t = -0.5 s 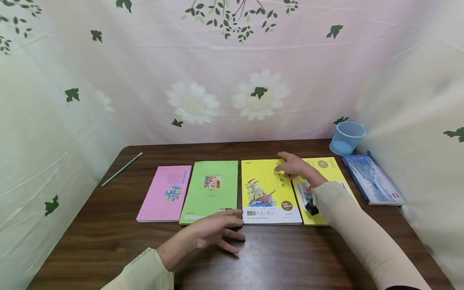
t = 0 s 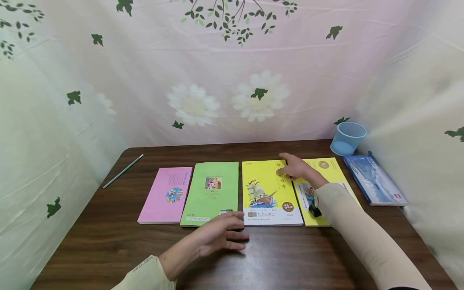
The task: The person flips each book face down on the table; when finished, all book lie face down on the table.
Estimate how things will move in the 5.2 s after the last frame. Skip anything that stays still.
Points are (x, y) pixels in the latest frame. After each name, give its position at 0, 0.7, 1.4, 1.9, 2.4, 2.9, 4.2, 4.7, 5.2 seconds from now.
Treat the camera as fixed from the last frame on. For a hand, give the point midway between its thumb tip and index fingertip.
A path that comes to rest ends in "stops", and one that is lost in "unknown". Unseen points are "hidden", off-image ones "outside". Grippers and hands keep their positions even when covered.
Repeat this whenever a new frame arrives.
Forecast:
left hand: (247, 221) (247, 221) (247, 213) (252, 213) (252, 206) (252, 204) (251, 199) (252, 199) (256, 196)
right hand: (282, 163) (282, 164) (284, 162) (284, 163) (284, 163) (282, 162) (243, 160) (242, 159) (246, 151)

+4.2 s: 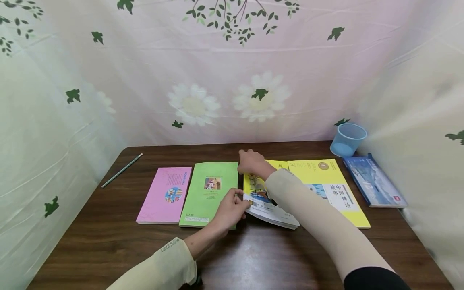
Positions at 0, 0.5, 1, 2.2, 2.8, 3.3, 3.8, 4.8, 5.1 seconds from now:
yellow and white book with sailing ship cover: (268, 190) (267, 190) (268, 187) (271, 185) (274, 182) (274, 179) (273, 178) (268, 170) (270, 170)
left hand: (251, 200) (252, 200) (256, 196) (260, 201) (260, 203) (261, 204) (260, 200) (255, 194) (250, 195)
right hand: (243, 160) (242, 160) (246, 151) (258, 138) (265, 134) (272, 134) (279, 134) (285, 125) (289, 126)

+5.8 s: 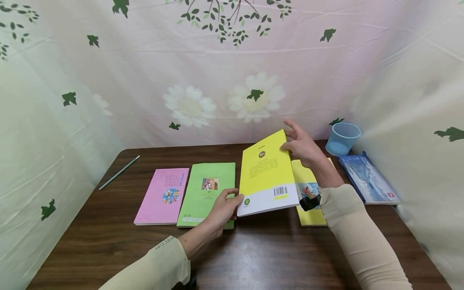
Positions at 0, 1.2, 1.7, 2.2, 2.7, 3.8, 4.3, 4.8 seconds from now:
yellow and white book with sailing ship cover: (265, 173) (264, 182) (264, 185) (264, 191) (264, 193) stops
left hand: (243, 194) (242, 195) (244, 197) (244, 200) (244, 204) (244, 209) stops
right hand: (287, 132) (285, 149) (286, 152) (286, 158) (284, 160) stops

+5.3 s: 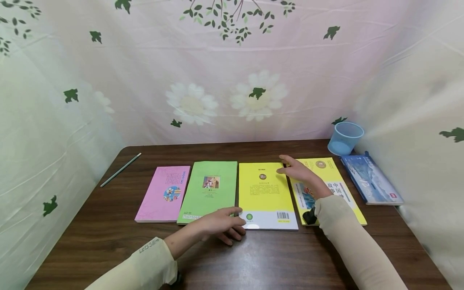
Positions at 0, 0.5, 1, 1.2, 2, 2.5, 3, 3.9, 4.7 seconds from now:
right hand: (283, 163) (283, 163) (283, 164) (283, 163) (289, 161) (310, 162) (323, 164) stops

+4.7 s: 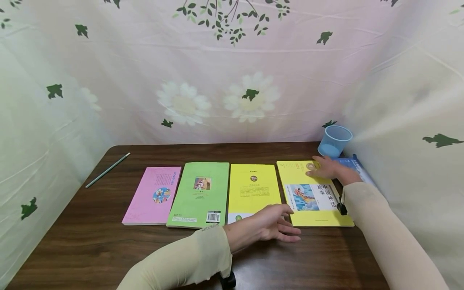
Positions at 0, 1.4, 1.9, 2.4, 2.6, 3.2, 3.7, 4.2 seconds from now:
left hand: (298, 215) (306, 216) (306, 215) (306, 215) (305, 213) (303, 210) (305, 209) (312, 211)
right hand: (317, 165) (317, 165) (317, 165) (298, 161) (284, 163) (280, 164) (278, 160) (280, 157)

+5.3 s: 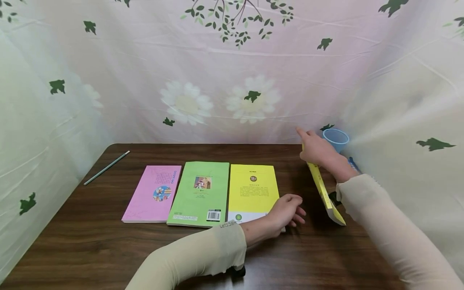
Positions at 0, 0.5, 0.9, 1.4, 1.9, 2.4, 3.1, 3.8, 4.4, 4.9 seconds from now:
yellow book with blue picture and Chinese title: (322, 183) (325, 175) (330, 173) (325, 171) (323, 171) (323, 170) (327, 174) (325, 183) (319, 189) (318, 191)
left hand: (307, 201) (306, 202) (307, 203) (306, 205) (305, 205) (306, 204) (304, 201) (304, 203) (299, 205) (300, 206)
right hand: (305, 139) (319, 132) (331, 128) (336, 128) (338, 127) (341, 127) (345, 133) (337, 146) (332, 156) (331, 158)

